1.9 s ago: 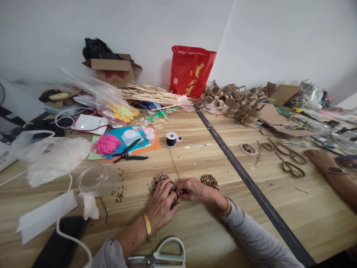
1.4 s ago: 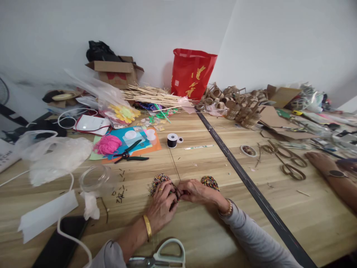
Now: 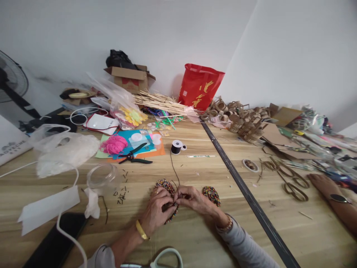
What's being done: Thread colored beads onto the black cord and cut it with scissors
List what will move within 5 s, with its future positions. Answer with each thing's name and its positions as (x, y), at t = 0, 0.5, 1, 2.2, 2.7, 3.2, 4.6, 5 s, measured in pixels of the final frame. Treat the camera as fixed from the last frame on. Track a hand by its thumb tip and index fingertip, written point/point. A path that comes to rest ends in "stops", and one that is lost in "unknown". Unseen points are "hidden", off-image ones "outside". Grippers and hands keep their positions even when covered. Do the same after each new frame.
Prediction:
black cord strung with colored beads: (175, 211) (170, 217) (164, 221) (161, 219) (163, 228) (162, 222) (161, 190) (166, 200)
left hand: (176, 205)/(175, 208) (170, 207)/(171, 209) (171, 213)/(166, 216) (153, 213)/(152, 215) (154, 211)/(151, 216) (155, 206)/(152, 212) (139, 186)/(136, 186) (152, 187)/(149, 194)
right hand: (175, 202)/(175, 204) (172, 205)/(171, 206) (166, 213)/(164, 214) (169, 208)/(164, 205) (175, 217)/(175, 221) (176, 201)/(175, 206) (188, 183)/(186, 183) (186, 187)/(185, 186)

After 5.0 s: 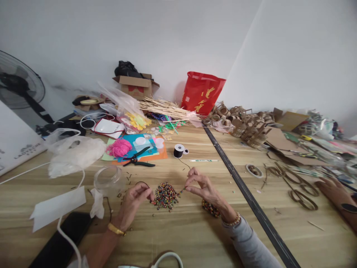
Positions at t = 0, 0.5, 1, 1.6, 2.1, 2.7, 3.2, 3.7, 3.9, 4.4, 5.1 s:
black cord strung with colored beads: (167, 202) (172, 213) (168, 211) (169, 214) (168, 211) (168, 201) (165, 204) (167, 198) (170, 210) (177, 213) (172, 218)
left hand: (154, 189)/(151, 196) (183, 196)/(179, 202) (178, 199)/(175, 206) (178, 201)/(175, 207) (175, 203)/(172, 209) (149, 193)/(150, 196) (147, 192)/(146, 195) (147, 191)/(148, 197) (156, 196)/(156, 199) (183, 203)/(178, 205) (182, 208)/(176, 209)
right hand: (186, 189)/(186, 189) (177, 200)/(178, 197) (180, 193)/(178, 195) (176, 202)/(173, 202) (177, 200)/(174, 204) (187, 189)/(185, 192) (187, 192)/(184, 194) (187, 195)/(187, 197) (185, 200)/(186, 202) (181, 204)/(180, 205) (181, 204)/(179, 207)

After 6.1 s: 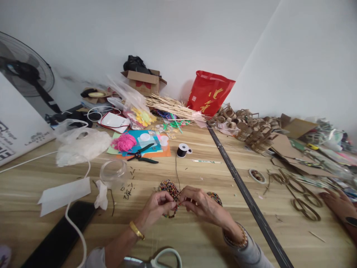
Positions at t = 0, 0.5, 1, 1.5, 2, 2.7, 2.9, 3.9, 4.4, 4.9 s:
black cord strung with colored beads: (171, 215) (171, 202) (168, 199) (169, 201) (173, 215) (169, 215) (171, 214) (166, 207) (174, 212) (180, 212)
left hand: (179, 203)/(173, 206) (160, 183)/(159, 183) (150, 175)/(148, 178) (155, 184)/(153, 186) (183, 207)/(177, 206) (182, 208)/(175, 207) (182, 208)/(175, 207) (147, 201)/(146, 204) (156, 208)/(155, 198) (173, 196)/(173, 205)
right hand: (183, 203)/(180, 206) (190, 196)/(188, 200) (190, 194)/(188, 198) (189, 195)/(188, 198) (182, 204)/(182, 207) (183, 203)/(181, 201) (183, 207)/(177, 198) (191, 205)/(189, 208) (195, 206)/(195, 209) (195, 204)/(194, 209)

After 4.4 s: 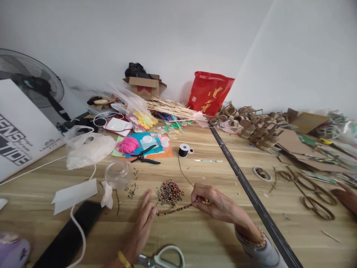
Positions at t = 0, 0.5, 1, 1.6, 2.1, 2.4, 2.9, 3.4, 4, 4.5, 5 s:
black cord strung with colored beads: (174, 210) (180, 210) (175, 201) (172, 205) (169, 221) (168, 221) (168, 218) (167, 215) (169, 208) (171, 209) (174, 213)
left hand: (157, 207)/(157, 197) (173, 195)/(175, 204) (159, 186)/(160, 189) (164, 190)/(164, 196) (178, 203)/(179, 208) (178, 203)/(176, 208) (179, 207)/(174, 209) (178, 203)/(174, 207) (177, 199)/(177, 204) (174, 195)/(173, 198) (172, 195)/(171, 193)
right hand: (195, 203)/(194, 207) (195, 202)/(193, 206) (195, 196)/(193, 201) (188, 195)/(185, 199) (177, 205)/(177, 206) (178, 203)/(178, 202) (183, 203)/(178, 198) (180, 206)/(177, 203) (182, 204)/(179, 207) (186, 202)/(183, 203) (187, 202)/(183, 204)

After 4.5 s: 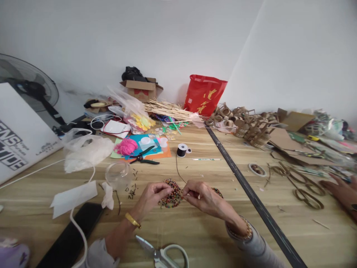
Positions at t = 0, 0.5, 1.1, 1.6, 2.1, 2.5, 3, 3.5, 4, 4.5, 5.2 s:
black cord strung with colored beads: (172, 204) (175, 208) (173, 207) (173, 211) (172, 213) (172, 206) (172, 202) (172, 198) (171, 197) (171, 211) (173, 207)
left hand: (175, 191)/(174, 194) (173, 190)/(171, 190) (177, 195)/(175, 196) (179, 200)/(171, 197) (179, 202)/(175, 202) (181, 202)/(177, 203) (177, 192)/(173, 195) (169, 184)/(167, 187) (163, 179)/(163, 184) (179, 198)/(176, 203) (182, 206)/(177, 214)
right hand: (187, 196)/(184, 198) (187, 196)/(183, 198) (181, 200)/(177, 203) (176, 205)/(175, 197) (178, 203)/(179, 206) (179, 197)/(180, 201) (188, 193)/(184, 199) (193, 190)/(187, 196) (188, 189)/(187, 195) (179, 201)/(178, 207) (178, 202)/(176, 206)

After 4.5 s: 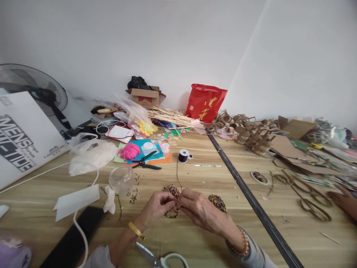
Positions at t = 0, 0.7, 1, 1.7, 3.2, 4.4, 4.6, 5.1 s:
black cord strung with colored beads: (172, 216) (174, 213) (174, 220) (171, 218) (174, 208) (176, 205) (175, 206) (176, 208)
left hand: (181, 204)/(177, 208) (183, 212)/(179, 220) (182, 214)/(179, 222) (178, 205)/(176, 212) (176, 209)/(174, 210) (174, 199)/(174, 205) stops
right hand: (180, 207)/(179, 213) (180, 208)/(177, 211) (179, 207)/(178, 209) (179, 202)/(177, 207) (178, 200)/(176, 204) (180, 194)/(181, 197) stops

